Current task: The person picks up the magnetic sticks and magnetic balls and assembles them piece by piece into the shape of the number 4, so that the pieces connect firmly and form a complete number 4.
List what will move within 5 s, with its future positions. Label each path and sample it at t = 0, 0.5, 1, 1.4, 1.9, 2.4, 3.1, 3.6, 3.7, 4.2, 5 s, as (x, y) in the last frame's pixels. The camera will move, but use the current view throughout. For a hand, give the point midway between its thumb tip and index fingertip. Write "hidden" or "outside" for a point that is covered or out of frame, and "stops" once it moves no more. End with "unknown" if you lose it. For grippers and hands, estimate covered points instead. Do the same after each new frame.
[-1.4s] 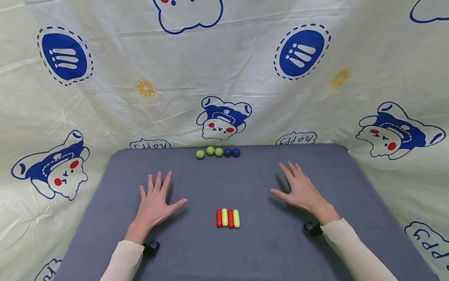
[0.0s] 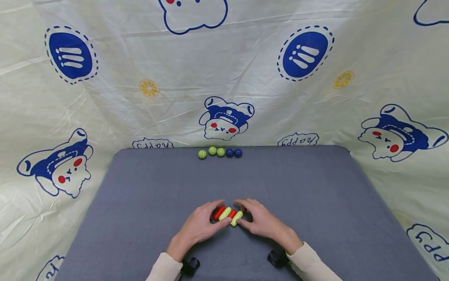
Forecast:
red magnetic stick: (220, 212) (223, 207) (224, 207) (225, 206) (225, 206) (225, 204) (226, 186) (226, 175) stops
left hand: (236, 208) (236, 209) (233, 206) (227, 203) (229, 205) (229, 202) (230, 186) (230, 175) stops
right hand: (242, 210) (239, 212) (237, 212) (237, 202) (236, 204) (237, 203) (237, 186) (237, 175) stops

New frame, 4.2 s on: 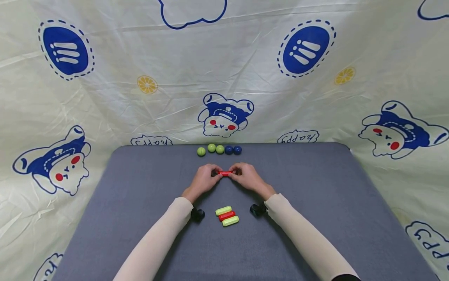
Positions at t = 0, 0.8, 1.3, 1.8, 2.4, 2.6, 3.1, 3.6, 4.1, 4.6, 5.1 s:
green magnetic ball: (201, 151) (201, 151) (201, 151) (201, 151) (202, 152) (203, 153) (204, 159) (208, 171) (211, 174) stops
left hand: (230, 173) (230, 171) (215, 152) (210, 149) (212, 151) (213, 152) (214, 158) (219, 171) stops

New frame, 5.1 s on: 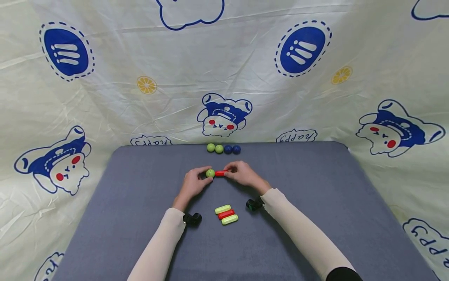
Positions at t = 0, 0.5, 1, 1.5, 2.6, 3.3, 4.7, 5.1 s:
blue magnetic ball: (236, 149) (236, 149) (237, 149) (237, 150) (240, 153) (242, 161) (235, 172) (233, 172)
right hand: (232, 172) (237, 158) (245, 146) (245, 148) (248, 151) (250, 160) (243, 171) (241, 172)

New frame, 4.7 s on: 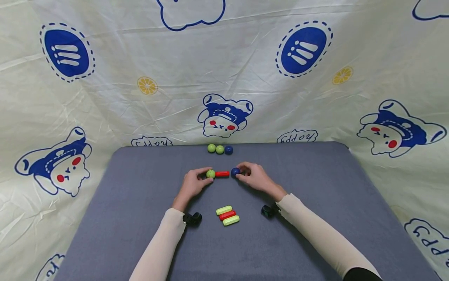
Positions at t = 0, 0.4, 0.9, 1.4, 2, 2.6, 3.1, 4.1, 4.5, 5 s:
light green magnetic stick: (224, 210) (224, 210) (224, 210) (224, 210) (224, 210) (224, 210) (224, 210) (223, 210) (223, 210) (225, 199)
blue magnetic ball: (236, 173) (234, 173) (234, 173) (234, 174) (233, 180) (228, 186) (222, 188) (217, 189) stops
left hand: (220, 173) (221, 173) (221, 173) (221, 173) (219, 170) (228, 180) (229, 182) (226, 185) stops
right hand: (244, 172) (242, 172) (242, 172) (243, 172) (243, 178) (238, 183) (234, 187) (233, 205) (234, 207) (235, 197)

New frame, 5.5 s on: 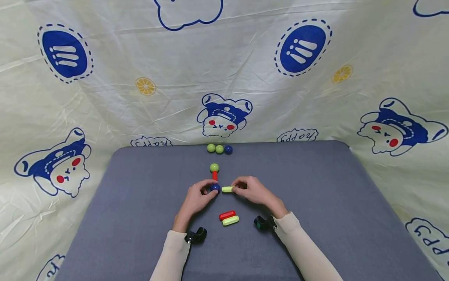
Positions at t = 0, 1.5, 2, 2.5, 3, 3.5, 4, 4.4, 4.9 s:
right hand: (239, 188) (243, 180) (239, 181) (234, 185) (235, 171) (240, 152) stops

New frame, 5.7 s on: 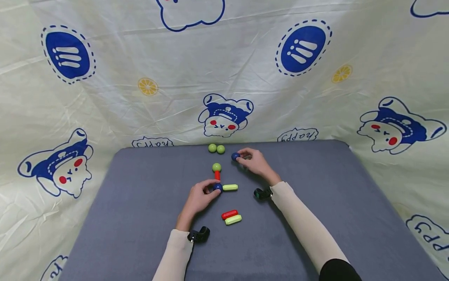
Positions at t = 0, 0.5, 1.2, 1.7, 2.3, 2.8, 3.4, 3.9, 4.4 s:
blue magnetic ball: (236, 157) (239, 169) (243, 185) stops
right hand: (245, 156) (248, 169) (252, 184) (251, 186) (251, 186) (250, 183) (235, 204) (235, 212) (235, 213)

